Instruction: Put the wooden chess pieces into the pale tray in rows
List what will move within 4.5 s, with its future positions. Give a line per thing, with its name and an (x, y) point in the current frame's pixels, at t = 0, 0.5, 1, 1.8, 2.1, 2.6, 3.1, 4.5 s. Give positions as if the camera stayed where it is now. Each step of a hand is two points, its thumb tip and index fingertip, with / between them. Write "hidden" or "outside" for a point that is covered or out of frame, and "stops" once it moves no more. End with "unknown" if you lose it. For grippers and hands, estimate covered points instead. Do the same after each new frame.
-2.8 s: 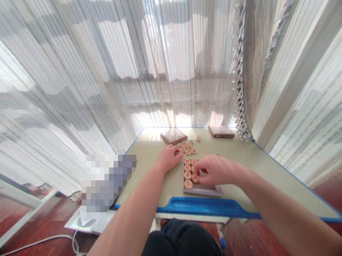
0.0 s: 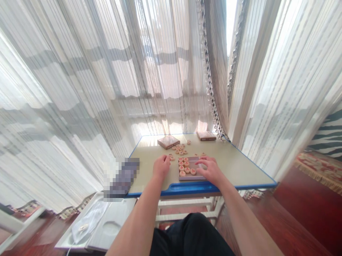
right hand: (198, 169)/(195, 166) (198, 170)/(194, 167) (196, 171)/(195, 170) (196, 172)/(194, 173) (196, 171)/(195, 174) (195, 173)/(195, 176) (194, 173)/(193, 176) (195, 175)/(192, 174)

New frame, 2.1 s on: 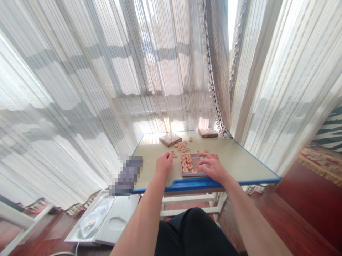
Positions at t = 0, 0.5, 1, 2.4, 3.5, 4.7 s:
left hand: (172, 153)/(173, 160) (171, 153)/(173, 160) (172, 153)/(173, 159) (173, 153)/(174, 159) (171, 151)/(172, 156) (171, 152)/(168, 147)
right hand: (199, 166)/(198, 169) (198, 168)/(197, 171) (196, 168)/(196, 171) (197, 170)/(194, 169) (200, 149)/(196, 149) (196, 134)/(197, 143)

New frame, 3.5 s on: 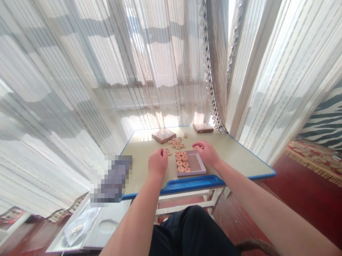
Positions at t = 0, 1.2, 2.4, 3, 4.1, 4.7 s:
round wooden chess piece with red character: hidden hidden (166, 154) (165, 152) (184, 143) (186, 145)
left hand: (165, 150)/(166, 156) (165, 151)/(161, 146) (168, 149)/(162, 151) (168, 151)/(163, 153) (186, 141)/(181, 147) (186, 142)/(184, 145)
right hand: (197, 147)/(192, 147) (192, 131)/(192, 140) (193, 132)/(194, 140) (193, 133)/(190, 133) (187, 149)/(184, 144) (189, 149)/(187, 144)

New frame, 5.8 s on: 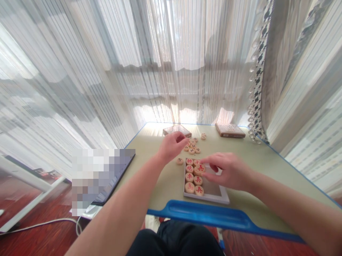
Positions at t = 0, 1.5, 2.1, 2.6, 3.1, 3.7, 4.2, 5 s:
round wooden chess piece with red character: (201, 169) (205, 180) (207, 182) (207, 181) (199, 180) stops
left hand: (190, 141)/(186, 144) (184, 144)/(181, 148) (184, 145)/(181, 148) (182, 144)/(180, 148) (182, 143)/(179, 147) (182, 142)/(179, 147) (182, 143)/(179, 147) (192, 151)/(192, 152)
right hand: (204, 173)/(200, 164) (212, 183)/(207, 176) (210, 184)/(213, 183) (210, 184)/(210, 180) (204, 185)/(205, 181) (202, 181)/(204, 179) (212, 156)/(209, 154) (208, 153)/(206, 153)

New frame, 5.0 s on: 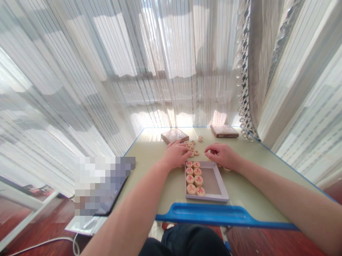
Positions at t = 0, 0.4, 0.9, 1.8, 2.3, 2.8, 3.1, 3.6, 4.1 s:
left hand: (191, 154)/(190, 154) (190, 152)/(188, 151) (188, 149)/(187, 155) (192, 152)/(190, 155) (192, 154)/(190, 155) (189, 150)/(189, 156) (189, 151)/(188, 157) (186, 154)/(186, 159) (182, 151)/(187, 146)
right hand: (206, 154)/(205, 154) (206, 156)/(205, 156) (202, 148)/(201, 153) (222, 135)/(216, 138) (216, 140)/(211, 140) stops

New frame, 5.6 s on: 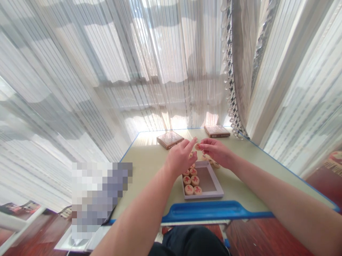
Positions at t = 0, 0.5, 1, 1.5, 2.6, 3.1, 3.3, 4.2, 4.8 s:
round wooden chess piece with red character: (196, 146) (197, 147) (195, 145) (193, 147) (194, 149) (194, 150) (195, 149) (198, 153) (201, 153)
left hand: (195, 152)/(196, 139) (197, 152)/(196, 144) (195, 150)/(192, 145) (196, 151)/(190, 147) (195, 153)/(193, 149) (196, 151)/(194, 147) (197, 152)/(194, 150) (191, 153)/(193, 150) (178, 148)/(181, 151)
right hand: (200, 146)/(200, 146) (199, 147)/(199, 146) (199, 149)/(196, 144) (198, 151)/(194, 146) (198, 152)/(195, 149) (197, 154)/(193, 147) (196, 154)/(193, 149) (199, 157)/(196, 152) (200, 159)/(198, 153)

